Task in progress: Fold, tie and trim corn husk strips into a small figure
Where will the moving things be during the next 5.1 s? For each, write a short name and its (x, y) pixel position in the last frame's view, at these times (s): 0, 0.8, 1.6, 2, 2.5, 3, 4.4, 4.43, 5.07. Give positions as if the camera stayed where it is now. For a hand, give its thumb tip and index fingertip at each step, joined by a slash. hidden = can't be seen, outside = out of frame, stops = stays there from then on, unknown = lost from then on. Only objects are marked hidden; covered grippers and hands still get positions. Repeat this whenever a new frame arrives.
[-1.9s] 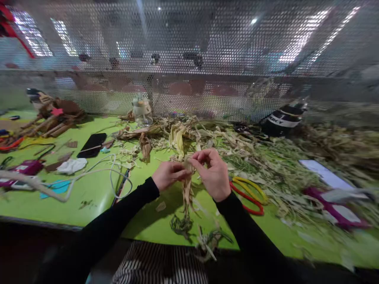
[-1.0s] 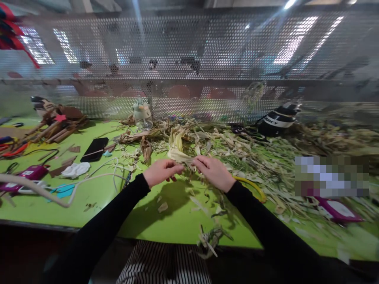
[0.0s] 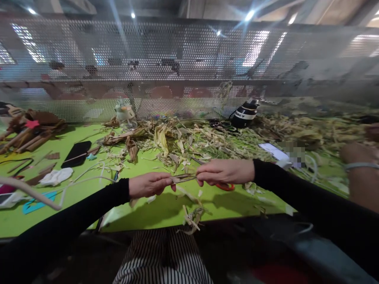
folded pale corn husk strip: (175, 181) (140, 177) (167, 166) (169, 166) (158, 182) (157, 173) (151, 165) stops
left hand: (175, 178)/(176, 190) (146, 171)/(145, 182) (171, 159)/(172, 169) (173, 160)/(172, 171) (177, 159)/(178, 168) (169, 152)/(168, 160) (157, 144)/(157, 152) stops
right hand: (196, 178)/(202, 188) (218, 140)/(213, 143) (171, 148)/(169, 155) (172, 150)/(172, 155) (173, 155)/(176, 160) (185, 147)/(182, 150) (181, 146)/(184, 147) (183, 147)/(186, 149) (181, 147)/(181, 149)

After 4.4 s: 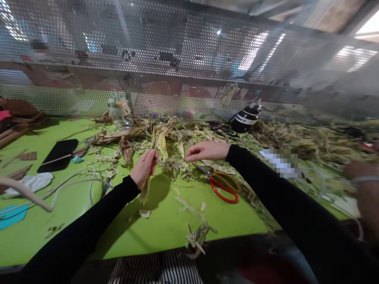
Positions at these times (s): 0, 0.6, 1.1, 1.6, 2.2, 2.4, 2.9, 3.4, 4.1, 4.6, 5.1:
folded pale corn husk strip: (148, 174) (149, 173) (153, 178) (146, 164) (173, 178) (155, 169) (161, 185) (196, 189) (208, 211) (170, 209) (180, 197)
left hand: (157, 149)/(156, 158) (159, 150)/(158, 159) (169, 155)/(167, 164) (155, 151)/(153, 158) (191, 142)/(189, 153) (175, 136)/(173, 146) (190, 150)/(189, 161) (207, 188)/(201, 195) (200, 208)/(196, 212) (184, 177)/(181, 193) (177, 197)/(176, 201)
right hand: (187, 156)/(189, 157) (182, 153)/(182, 155) (177, 164)/(177, 165) (216, 137)/(217, 143) (210, 146)/(208, 148) (217, 161)/(216, 160) (199, 164)/(197, 169) (221, 163)/(218, 167) (204, 195)/(203, 199) (198, 171)/(204, 182) (183, 199)/(193, 214)

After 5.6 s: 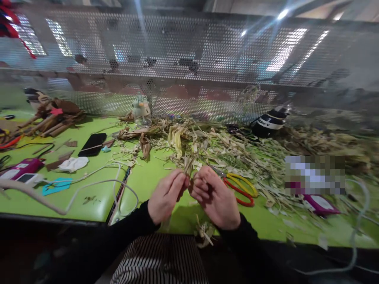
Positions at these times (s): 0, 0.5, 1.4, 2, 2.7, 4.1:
folded pale corn husk strip: (184, 175) (179, 182) (190, 216) (202, 211) (183, 206) (199, 205)
left hand: (184, 175)/(185, 189) (185, 175)/(188, 183) (188, 183)/(185, 185) (190, 164)/(187, 173) (189, 178)/(186, 180) (185, 176)/(190, 175)
right hand: (199, 171)/(203, 182) (190, 168)/(190, 172) (190, 177)/(192, 181) (189, 175)/(188, 176) (191, 169)/(187, 169) (189, 175)/(184, 177)

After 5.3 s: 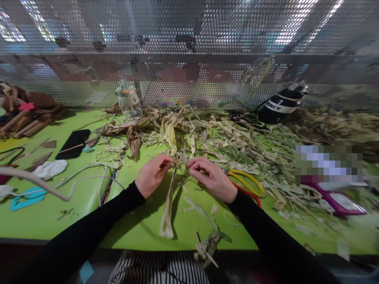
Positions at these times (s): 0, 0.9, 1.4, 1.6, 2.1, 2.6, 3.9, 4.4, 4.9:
folded pale corn husk strip: (171, 197) (181, 213) (169, 212) (172, 215) (179, 213) (159, 210) (175, 217) (164, 200) (179, 182)
left hand: (171, 168)/(174, 165) (179, 166)/(178, 179) (185, 179)/(179, 176) (183, 180)/(181, 181) (182, 178)/(178, 177) (178, 180)/(182, 179) (177, 179)/(182, 174) (175, 176)/(180, 178) (179, 156)/(179, 155)
right hand: (189, 170)/(192, 176) (189, 171)/(189, 177) (185, 173)/(185, 178) (187, 173)/(183, 172) (185, 177)/(184, 178) (186, 173)/(180, 172) (189, 171)/(196, 186) (189, 173)/(196, 185) (183, 166)/(183, 167)

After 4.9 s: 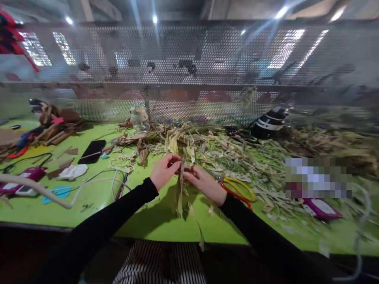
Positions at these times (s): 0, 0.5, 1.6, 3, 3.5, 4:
folded pale corn husk strip: (181, 183) (194, 174) (166, 161) (183, 167) (182, 171) (184, 164)
scissors with red and yellow handles: (233, 188) (233, 188) (233, 193) (218, 200) (230, 195) (222, 215)
left hand: (181, 162)/(181, 161) (190, 157)/(189, 157) (175, 144)/(174, 144) (188, 160)/(187, 160) (188, 159)/(188, 159) (191, 157)/(186, 155)
right hand: (184, 170)/(184, 172) (190, 162)/(189, 167) (231, 189)/(222, 193) (234, 192)/(201, 197) (242, 188)/(215, 193) (232, 205)/(207, 215)

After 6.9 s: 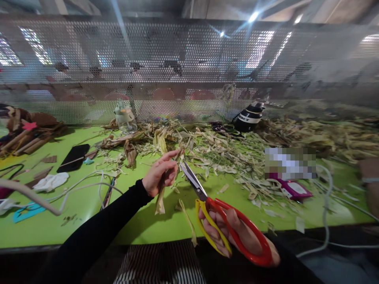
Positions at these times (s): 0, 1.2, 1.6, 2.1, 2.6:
folded pale corn husk strip: (165, 180) (168, 187) (171, 173) (196, 169) (177, 159)
scissors with red and yellow handles: hidden (219, 203) (214, 183) (223, 189) (223, 189)
left hand: (177, 162)/(181, 154) (185, 167)/(185, 174) (171, 152)/(174, 148) (157, 142)/(154, 129) (168, 136)/(170, 139)

